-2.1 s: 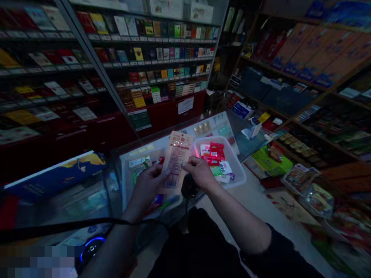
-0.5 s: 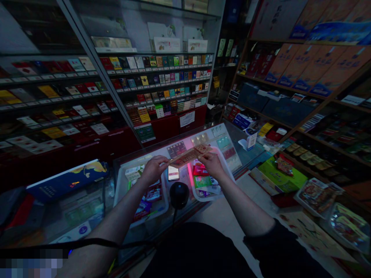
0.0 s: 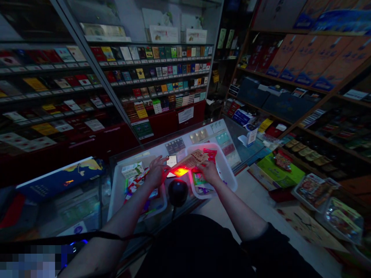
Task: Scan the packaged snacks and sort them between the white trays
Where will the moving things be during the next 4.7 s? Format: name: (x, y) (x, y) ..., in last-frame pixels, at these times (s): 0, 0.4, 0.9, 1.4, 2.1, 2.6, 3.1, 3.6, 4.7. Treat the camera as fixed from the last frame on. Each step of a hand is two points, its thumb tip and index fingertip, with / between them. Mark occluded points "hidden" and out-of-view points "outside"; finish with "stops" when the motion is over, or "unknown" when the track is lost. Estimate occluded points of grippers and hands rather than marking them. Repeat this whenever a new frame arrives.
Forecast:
long tan snack pouch: (188, 162) (190, 165) (192, 164) (193, 162) (191, 161) (190, 162) (189, 159) (185, 159) (210, 169)
left hand: (169, 170)/(171, 171) (170, 171)/(172, 172) (171, 170)/(173, 172) (173, 169)/(175, 171) (173, 172)/(174, 173) (173, 173)/(174, 174) (173, 172)/(175, 173) (176, 168)/(176, 170) (160, 168)/(161, 168)
right hand: (196, 165)/(193, 162) (198, 167)/(194, 164) (199, 168)/(197, 167) (200, 164)/(197, 165) (190, 172)/(187, 168) (190, 173)/(186, 168) (189, 173)/(185, 167) (188, 172)/(184, 169) (220, 171)/(219, 169)

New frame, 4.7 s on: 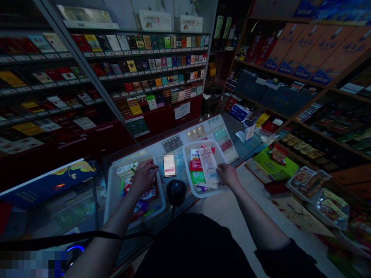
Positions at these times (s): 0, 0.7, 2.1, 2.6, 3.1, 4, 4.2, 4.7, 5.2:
small white and green snack packet: (126, 170) (126, 170) (129, 170) (128, 172) (124, 174) (155, 160) (163, 161) (173, 162) (176, 164)
left hand: (156, 169)/(158, 168) (136, 186)/(136, 182) (120, 174)/(122, 171) (126, 182)/(126, 176) (125, 183)/(129, 177) (157, 181)/(153, 159) (167, 187)/(161, 161) (174, 195)/(169, 164) (176, 196)/(172, 166)
right hand: (219, 169)/(217, 167) (183, 163)/(183, 160) (127, 187)/(128, 187) (120, 178)/(124, 176) unknown

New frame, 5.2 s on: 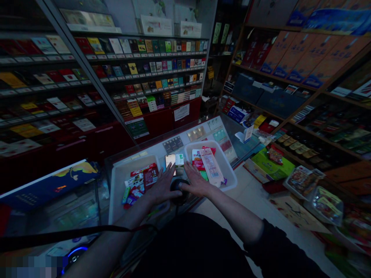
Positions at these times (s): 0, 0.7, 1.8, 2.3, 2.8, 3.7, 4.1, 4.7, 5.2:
small white and green snack packet: (180, 163) (181, 163) (214, 156) hidden hidden (221, 166) stops
left hand: (181, 195)/(176, 166) (184, 195)/(178, 165) (227, 166)/(222, 156) unknown
right hand: (178, 187)/(182, 164) (180, 186)/(184, 164) (217, 165)/(217, 152) unknown

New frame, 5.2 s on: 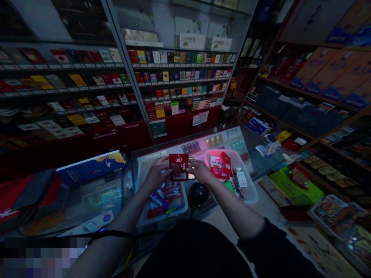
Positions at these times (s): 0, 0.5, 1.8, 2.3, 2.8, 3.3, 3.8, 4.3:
dark red snack packet: (179, 166) (193, 168) (199, 171) (203, 170) (207, 167) (224, 169) (233, 180) hidden
left hand: (170, 170)/(172, 171) (186, 168)/(187, 170) (193, 172)/(194, 173) (196, 171)/(197, 172) (198, 173)/(197, 174) (218, 180)/(216, 177) (227, 185)/(226, 179) (207, 178)/(206, 173)
right hand: (185, 170)/(185, 172) (202, 172)/(199, 173) (208, 175)/(204, 177) (210, 172)/(206, 169) (216, 168)/(212, 167) (234, 165)/(232, 170) (240, 171)/(239, 176) (228, 162)/(228, 161)

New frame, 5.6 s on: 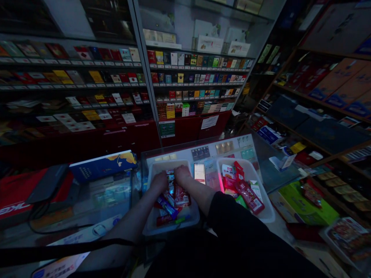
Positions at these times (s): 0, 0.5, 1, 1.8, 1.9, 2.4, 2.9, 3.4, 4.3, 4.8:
thin red snack stick: (170, 171) (170, 176) (172, 176) (197, 173) (201, 174) (213, 181) (216, 184) (218, 186) (239, 179) (240, 174)
right hand: (176, 177)/(177, 173) (176, 178)/(176, 171) (183, 178)/(179, 173) (211, 171)/(213, 173) (217, 172)/(217, 174) (233, 181)/(230, 182) (237, 185)/(235, 188) (240, 189)/(239, 192) (262, 174)/(259, 171) (255, 172)/(251, 169)

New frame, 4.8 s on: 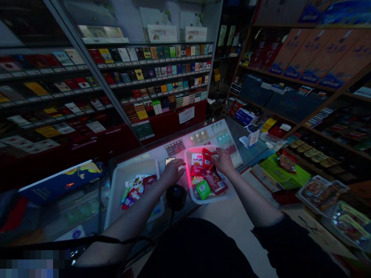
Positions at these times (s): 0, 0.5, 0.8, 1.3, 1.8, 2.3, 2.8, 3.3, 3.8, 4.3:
green and blue snack stick: hidden hidden hidden (130, 184) (131, 184) (130, 187) (135, 181) (149, 175) (165, 171) (171, 170)
left hand: (184, 170)/(186, 166) (145, 182)/(146, 179) (127, 194)/(130, 189) (125, 195)/(128, 191) (125, 192)/(129, 182) (132, 189)/(135, 180) (126, 188)/(128, 186) (142, 181)/(144, 178) (159, 174)/(159, 168) (165, 171)/(166, 169)
right hand: (213, 156)/(211, 154) (177, 165)/(176, 162) (162, 172)/(161, 169) (139, 186)/(140, 184) unknown

